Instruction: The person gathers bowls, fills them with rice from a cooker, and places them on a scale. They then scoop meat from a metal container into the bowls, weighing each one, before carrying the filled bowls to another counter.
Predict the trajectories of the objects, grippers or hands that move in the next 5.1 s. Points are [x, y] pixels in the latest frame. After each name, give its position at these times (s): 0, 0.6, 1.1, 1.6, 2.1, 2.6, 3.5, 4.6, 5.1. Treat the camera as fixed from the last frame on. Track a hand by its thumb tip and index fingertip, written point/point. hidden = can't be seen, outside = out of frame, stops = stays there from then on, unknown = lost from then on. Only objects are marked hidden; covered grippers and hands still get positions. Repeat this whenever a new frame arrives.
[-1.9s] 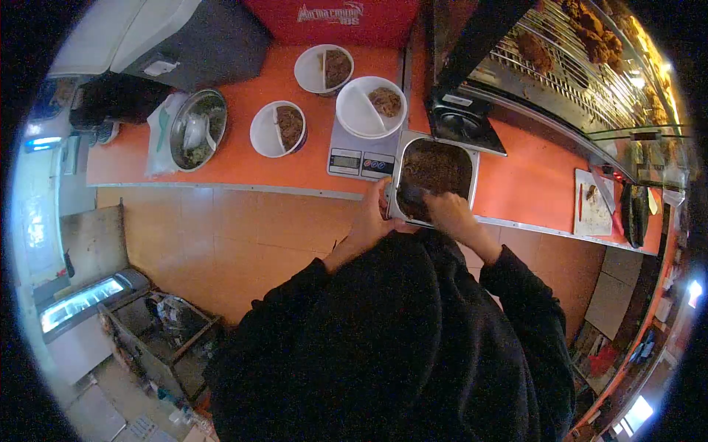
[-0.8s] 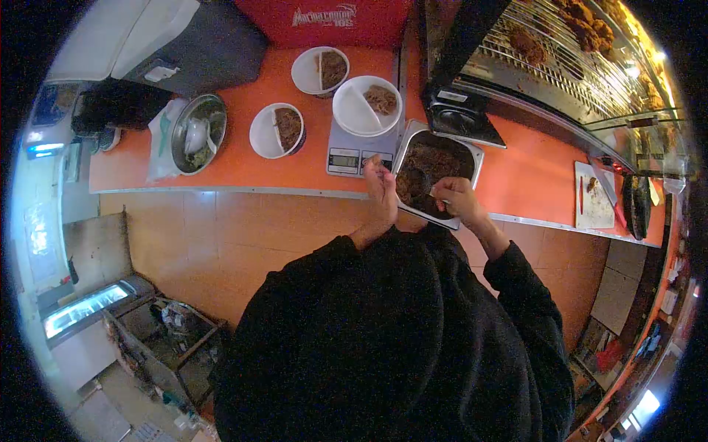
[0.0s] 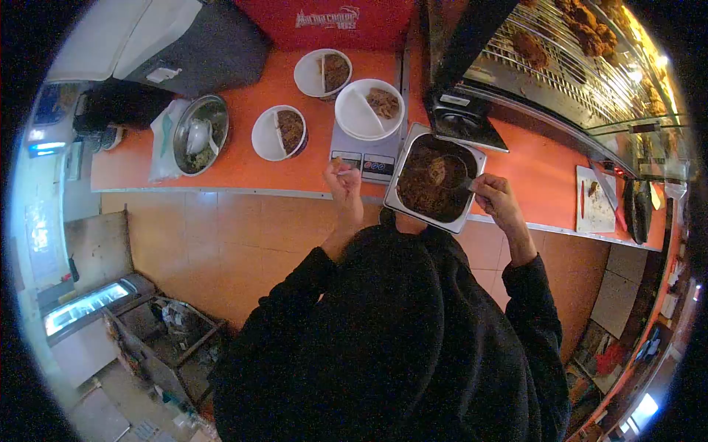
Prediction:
dark measuring scoop: [448, 173] [403, 93] [390, 91] [380, 95] [388, 98] [373, 84] [414, 187] [437, 179] [289, 114]
left hand: [355, 172]/[338, 160] [342, 169]/[334, 160] [341, 172]/[334, 164] [348, 162]/[343, 155] [361, 162]/[355, 153] [360, 150]/[341, 130] [385, 201]/[378, 187] [370, 196]/[364, 185] [327, 208]/[322, 201]
right hand: [475, 183]/[474, 187] [424, 101]/[424, 98] [407, 108]/[407, 102] [401, 114]/[402, 108] [408, 114]/[411, 110] [396, 106]/[395, 99] [430, 196]/[433, 195] [461, 184]/[462, 188] [310, 111]/[313, 112]

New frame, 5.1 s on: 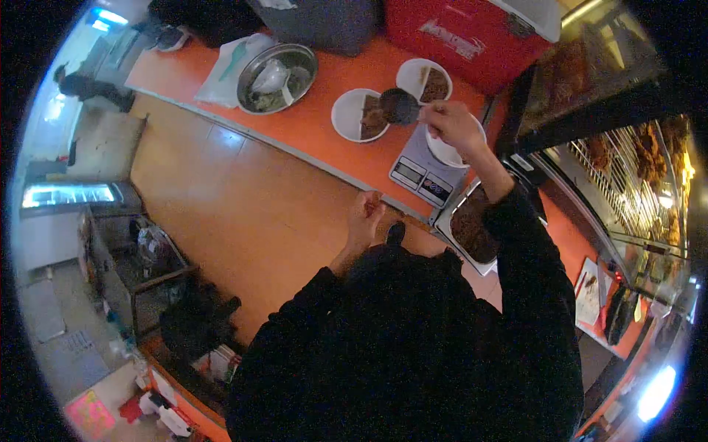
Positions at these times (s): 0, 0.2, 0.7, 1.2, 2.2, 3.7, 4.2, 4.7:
square steel lid: [528, 190] [528, 190] [528, 190] [528, 190] [504, 218] [545, 232] [524, 206] [546, 242]
dark measuring scoop: [400, 107] [377, 112] [375, 108] [418, 94] hidden [550, 262] [547, 259] [570, 258]
left hand: [383, 206]/[379, 197] [366, 215]/[362, 205] [362, 204]/[357, 197] [373, 192]/[369, 184] [461, 193]/[458, 189] [545, 228]/[547, 210] [515, 210]/[515, 193] [539, 247]/[540, 233]
right hand: [423, 115]/[422, 117] [393, 124]/[394, 119] [394, 129]/[394, 124] [441, 110]/[441, 116] [487, 250]/[490, 240] [556, 269]/[561, 263] [555, 292]/[558, 289] [571, 289]/[567, 290]

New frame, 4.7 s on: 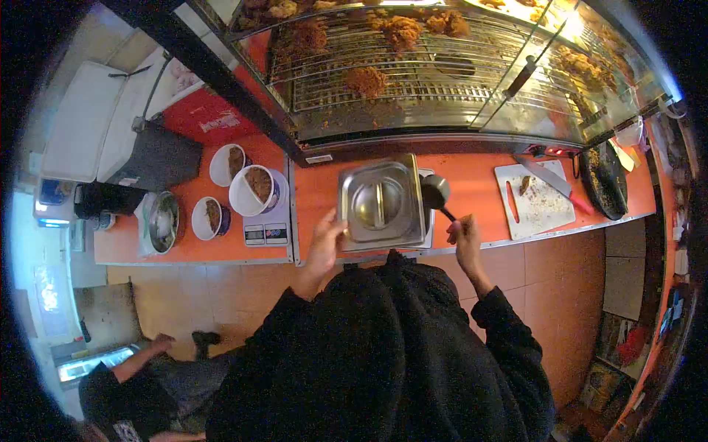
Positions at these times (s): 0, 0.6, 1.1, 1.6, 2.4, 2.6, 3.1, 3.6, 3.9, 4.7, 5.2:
square steel pan of meat: [427, 221] [400, 208] [441, 121] [442, 76] hidden hidden hidden hidden hidden hidden hidden
square steel lid: [381, 204] [400, 202] [439, 110] [438, 70] hidden hidden hidden hidden hidden hidden hidden
dark measuring scoop: [435, 192] [437, 181] [502, 108] [519, 163] [487, 177] [407, 175] [299, 191] [257, 192] [245, 197] stops
white divided paper bowl: [253, 190] [253, 190] [253, 190] [253, 190] [253, 190] [253, 190] [257, 191] [224, 267] [214, 288] [211, 272] [208, 269]
white divided paper bowl: [229, 165] [229, 165] [229, 165] [229, 165] [229, 165] [229, 165] [229, 165] [229, 165] [229, 165] [229, 165] [217, 173]
left hand: [345, 221]/[347, 207] [372, 215]/[365, 198] [393, 120]/[372, 91] [395, 72]/[386, 64] [428, 78]/[432, 76] [344, 178]/[356, 168] [249, 207]/[250, 204] [218, 285]/[221, 278] [212, 307]/[213, 300] [209, 291]/[208, 284] [205, 287]/[205, 279]
right hand: [457, 222]/[455, 225] [456, 211]/[455, 215] [521, 154]/[520, 159] [537, 197]/[534, 199] [506, 213]/[502, 218] [436, 200]/[436, 205] [318, 204]/[321, 207] [275, 204]/[272, 195] [214, 197]/[212, 182] [202, 202]/[204, 198] [207, 199]/[209, 195]

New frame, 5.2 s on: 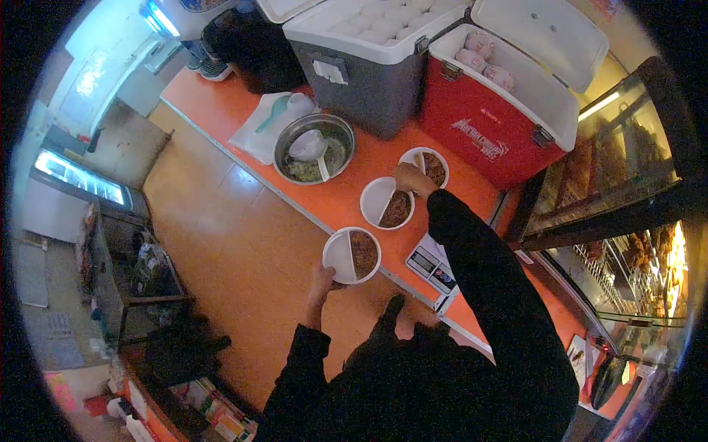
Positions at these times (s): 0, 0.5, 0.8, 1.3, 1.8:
white divided paper bowl: [352, 255] [361, 256] [366, 269] [481, 349] [574, 404]
white divided paper bowl: [387, 203] [403, 192] [435, 221] [546, 408] [570, 440]
white divided paper bowl: [426, 168] [437, 162] [481, 166] [589, 370] outside
left hand: [333, 270]/[333, 257] [341, 267]/[339, 256] [341, 276]/[339, 268] [468, 341]/[475, 333] [581, 397]/[581, 393]
right hand: [398, 181]/[400, 178] [415, 174]/[419, 168] [452, 189]/[455, 183] [568, 393]/[570, 389] [582, 441]/[583, 439]

